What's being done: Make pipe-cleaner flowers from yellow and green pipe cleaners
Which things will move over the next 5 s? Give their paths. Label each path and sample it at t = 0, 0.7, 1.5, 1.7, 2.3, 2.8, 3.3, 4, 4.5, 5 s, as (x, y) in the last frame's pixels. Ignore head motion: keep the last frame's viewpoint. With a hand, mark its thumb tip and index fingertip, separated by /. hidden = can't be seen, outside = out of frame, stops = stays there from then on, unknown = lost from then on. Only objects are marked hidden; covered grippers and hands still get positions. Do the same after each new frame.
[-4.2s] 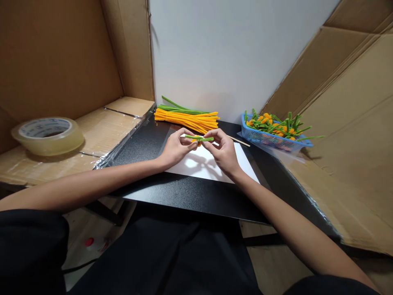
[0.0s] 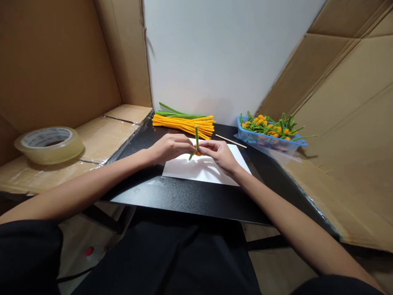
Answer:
yellow and green pipe-cleaner flower: (197, 148) (196, 146) (198, 147) (198, 148) (196, 148) (198, 150) (199, 149) (202, 142) (198, 148) (197, 148)
left hand: (193, 153)/(197, 153) (198, 151)/(195, 150) (193, 147)/(194, 148) (197, 149)/(194, 151) (199, 151)/(196, 153) (195, 149)/(195, 152) (196, 152)/(196, 154) (195, 139)/(192, 143) (200, 145)/(197, 148) (199, 144)/(191, 145)
right hand: (197, 149)/(194, 147) (196, 152)/(196, 146) (196, 153)/(197, 145) (197, 148)/(198, 147) (196, 150)/(198, 147) (196, 146)/(197, 152) (196, 148)/(197, 150) (201, 144)/(203, 143) (197, 148)/(200, 146) (195, 146)/(198, 146)

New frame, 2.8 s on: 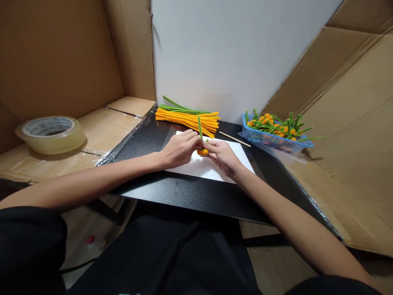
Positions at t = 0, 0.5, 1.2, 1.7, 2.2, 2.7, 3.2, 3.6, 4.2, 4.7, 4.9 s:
yellow and green pipe-cleaner flower: (202, 146) (203, 146) (207, 138) (203, 145) (201, 144) (203, 146) (204, 148) (203, 153) (206, 152) (204, 150) (203, 145)
left hand: (199, 145)/(199, 148) (200, 148)/(199, 151) (199, 135)/(196, 139) (205, 142)/(201, 144) (204, 140)/(195, 141) (206, 146)/(205, 141) (203, 148)/(201, 145) (201, 152)/(202, 153) (206, 150)/(198, 145) (206, 151)/(199, 146) (204, 147)/(198, 145)
right hand: (200, 142)/(201, 148) (200, 144)/(201, 147) (206, 140)/(207, 140) (202, 144)/(204, 142) (199, 142)/(202, 143) (202, 144)/(204, 144) (201, 144)/(202, 146) (201, 149)/(201, 151) (202, 147)/(204, 149) (202, 149)/(207, 149) (203, 147)/(203, 145)

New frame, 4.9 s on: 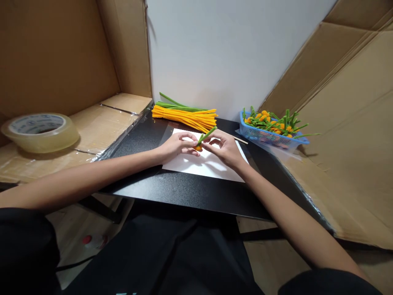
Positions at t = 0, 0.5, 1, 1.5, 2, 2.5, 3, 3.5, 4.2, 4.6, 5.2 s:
left hand: (202, 145)/(196, 142) (202, 149)/(196, 146) (202, 151)/(196, 144) (205, 148)/(197, 140) (203, 144)/(195, 136) (202, 139)/(196, 135) (202, 137)/(191, 136) (203, 136)/(195, 136) (204, 142)/(199, 139) (202, 145)/(201, 144) (202, 142)/(198, 140)
right hand: (201, 144)/(201, 143) (199, 146)/(196, 147) (198, 143)/(198, 142) (201, 139)/(199, 137) (200, 141)/(200, 137) (201, 140)/(198, 141) (200, 146)/(194, 147) (202, 141)/(202, 140) (206, 142)/(200, 143) (208, 143)/(202, 143) (203, 139)/(204, 139)

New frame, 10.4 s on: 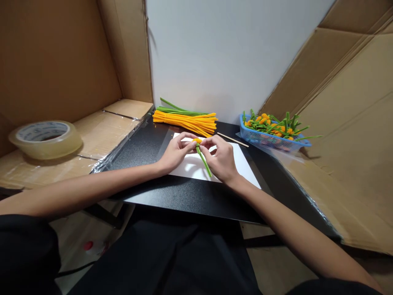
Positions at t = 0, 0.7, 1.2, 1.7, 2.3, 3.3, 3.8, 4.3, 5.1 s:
left hand: (202, 143)/(197, 141) (204, 146)/(201, 150) (205, 145)/(202, 149) (205, 155)/(203, 149) (203, 148)/(203, 148) (203, 149)/(201, 144) (201, 150)/(199, 143) (199, 146)/(197, 138) (206, 147)/(204, 141)
right hand: (200, 146)/(201, 147) (204, 148)/(200, 151) (197, 145)/(201, 148) (197, 146)/(202, 142) (207, 144)/(206, 138) (207, 141)/(206, 138) (206, 145)/(203, 138) (200, 143)/(197, 151) (203, 143)/(206, 144)

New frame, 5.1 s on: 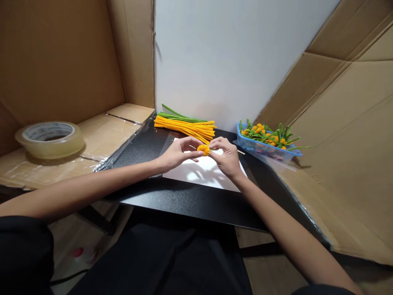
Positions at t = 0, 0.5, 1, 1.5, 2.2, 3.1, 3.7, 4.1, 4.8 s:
yellow and green pipe-cleaner flower: (204, 150) (198, 148) (197, 152) (197, 150) (244, 123) hidden hidden hidden hidden
left hand: (205, 153)/(203, 147) (203, 149)/(198, 147) (200, 151)/(196, 149) (201, 153)/(197, 147) (183, 136)/(183, 130) (170, 129)/(169, 130) stops
right hand: (202, 149)/(205, 150) (200, 148)/(199, 146) (199, 151)/(197, 149) (199, 150)/(198, 146) (243, 122)/(242, 122) (220, 120)/(216, 121) (177, 135)/(177, 136) (184, 130)/(184, 133) (183, 131)/(184, 134)

